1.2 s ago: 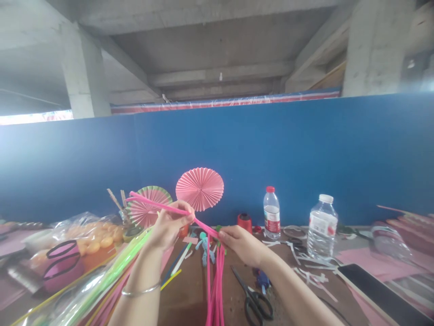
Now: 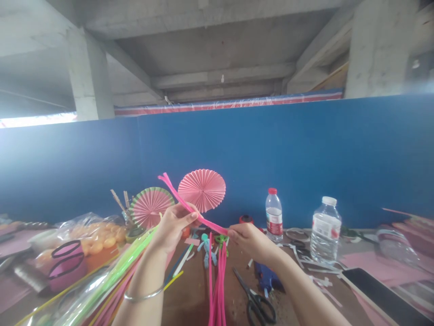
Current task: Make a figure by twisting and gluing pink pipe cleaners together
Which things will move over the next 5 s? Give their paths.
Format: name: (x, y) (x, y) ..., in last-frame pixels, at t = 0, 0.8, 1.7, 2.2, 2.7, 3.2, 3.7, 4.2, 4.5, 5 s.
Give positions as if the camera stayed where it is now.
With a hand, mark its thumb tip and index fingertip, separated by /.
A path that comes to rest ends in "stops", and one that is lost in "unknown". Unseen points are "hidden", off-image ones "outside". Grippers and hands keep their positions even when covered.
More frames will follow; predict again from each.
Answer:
bunch of pink pipe cleaners: (202, 221) (213, 215) (225, 220) stops
left hand: (200, 215)/(198, 215) (220, 217)/(218, 221) (224, 221)/(228, 219) (223, 218)/(224, 218) (226, 219)/(224, 221) (224, 215)/(222, 217) (225, 215)/(224, 217) (227, 219)/(228, 217) (228, 220)/(229, 217) (225, 213)/(226, 217)
right hand: (229, 231)/(239, 245) (223, 234)/(222, 227) (229, 219)/(227, 227) (228, 222)/(223, 224) (232, 235)/(226, 228) (231, 226)/(226, 229) (229, 218)/(222, 222) (227, 223)/(227, 225) (226, 223)/(228, 225) (225, 225)/(222, 219)

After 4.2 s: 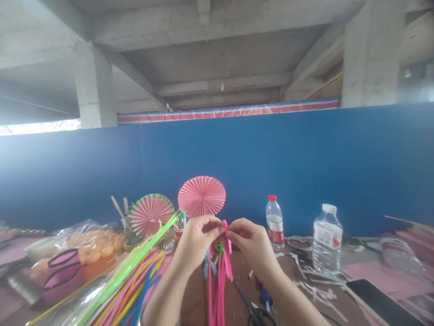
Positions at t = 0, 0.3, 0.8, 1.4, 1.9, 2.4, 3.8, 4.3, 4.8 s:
left hand: (227, 227)/(228, 225) (228, 228)/(229, 225) (225, 221)/(226, 225) (217, 213)/(218, 216) (210, 214)/(215, 206) (211, 214)/(215, 206) (219, 218)/(218, 208) (224, 220)/(223, 209) (225, 221)/(223, 208)
right hand: (227, 232)/(227, 234) (226, 231)/(228, 233) (225, 233)/(222, 227) (223, 238)/(219, 244) (223, 237)/(219, 244) (224, 234)/(221, 242) (224, 234)/(220, 240) (226, 231)/(220, 235) (226, 231)/(220, 234)

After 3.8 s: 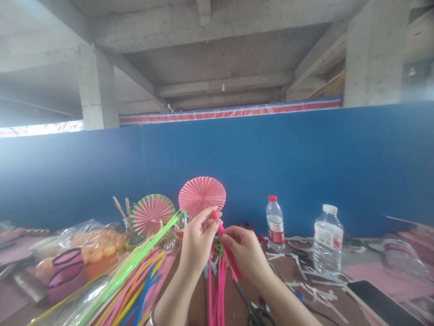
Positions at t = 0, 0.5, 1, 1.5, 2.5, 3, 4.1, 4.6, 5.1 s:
bunch of pink pipe cleaners: (220, 228) (223, 229) (225, 229) (227, 222) (222, 222) (238, 227) (238, 227) (188, 206) (198, 208)
single pink pipe cleaner: (210, 293) (210, 293) (210, 293) (210, 293) (210, 293) (210, 293) (210, 293) (211, 295) (233, 256)
left hand: (218, 219)/(218, 209) (223, 220)/(222, 210) (224, 222)/(223, 209) (229, 224)/(232, 219) (228, 224)/(231, 228) (230, 232)/(238, 237) (223, 230)/(229, 233) (181, 215)/(184, 216) (193, 214)/(198, 218)
right hand: (224, 234)/(219, 240) (225, 231)/(220, 235) (225, 231)/(219, 234) (229, 227)/(228, 234) (237, 223)/(234, 224) (245, 226)/(238, 224) (233, 224)/(233, 226) (207, 255)/(210, 252) (228, 215)/(223, 218)

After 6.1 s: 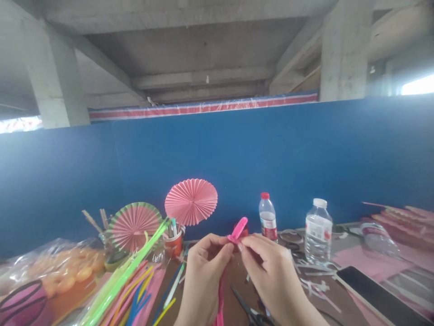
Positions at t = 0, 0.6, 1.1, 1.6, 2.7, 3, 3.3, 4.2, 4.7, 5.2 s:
bunch of pink pipe cleaners: (237, 232) (233, 233) (240, 239) (242, 239) (252, 242) (252, 241) (248, 238) (249, 237) (251, 243) (249, 250)
single pink pipe cleaner: (234, 240) (303, 276) hidden hidden (270, 323) (274, 325) (274, 324) (274, 322) outside hidden
left hand: (234, 243)/(231, 247) (226, 239)/(226, 250) (230, 242)/(230, 249) (232, 242)/(233, 251) (235, 264)/(240, 251) (235, 264)/(240, 250) (230, 257)/(236, 246) (232, 260)/(238, 252) (231, 255)/(237, 249) (231, 251)/(238, 257)
right hand: (244, 244)/(242, 261) (240, 252)/(237, 268) (232, 251)/(228, 249) (236, 247)/(235, 254) (239, 248)/(246, 265) (241, 249)/(248, 268) (241, 249)/(238, 254) (237, 248)/(239, 247) (241, 247)/(238, 251) (248, 248)/(237, 258)

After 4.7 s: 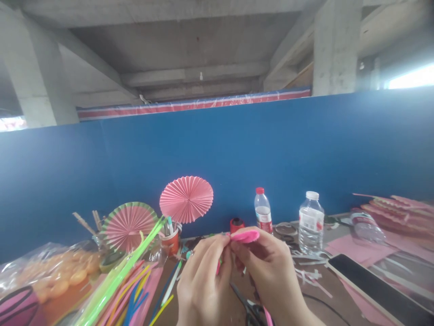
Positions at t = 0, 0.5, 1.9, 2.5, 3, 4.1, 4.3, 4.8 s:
bunch of pink pipe cleaners: (243, 236) (242, 244) (219, 258) (230, 241) (253, 264) (228, 228) (228, 228) (232, 231)
single pink pipe cleaner: (267, 316) hidden hidden (300, 318) hidden (278, 285) (278, 281) (272, 274)
left hand: (224, 249)/(230, 243) (225, 246)/(231, 251) (232, 251)/(226, 254) (239, 252)/(240, 249) (234, 258)/(237, 270) (215, 234)/(219, 230) (215, 235)/(221, 231) (216, 238)/(222, 237)
right hand: (233, 241)/(231, 245) (241, 242)/(230, 251) (237, 256)/(230, 265) (240, 247)/(240, 254) (250, 257)/(251, 267) (226, 244)/(218, 243) stops

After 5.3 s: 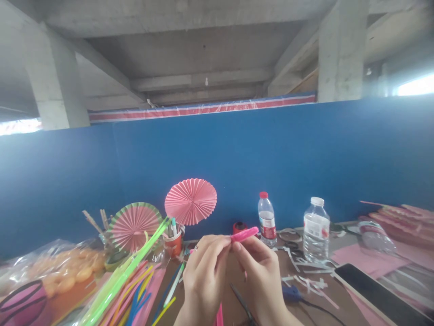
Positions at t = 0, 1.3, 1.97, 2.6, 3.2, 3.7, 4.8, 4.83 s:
bunch of pink pipe cleaners: (243, 235) (242, 234) (243, 234) (244, 234) (239, 230) (237, 228) (234, 238) (235, 234)
left hand: (223, 248)/(231, 245) (224, 242)/(232, 244) (226, 241)/(232, 243) (226, 245)/(236, 245) (229, 242)/(232, 241) (229, 237)/(231, 239) (222, 243)/(226, 242) (221, 242)/(225, 239)
right hand: (233, 243)/(230, 243) (234, 240)/(232, 245) (232, 241)/(234, 241) (234, 241)/(231, 244) (234, 238)/(234, 244) (232, 237)/(231, 237) (238, 245)/(237, 260) (238, 246)/(236, 260)

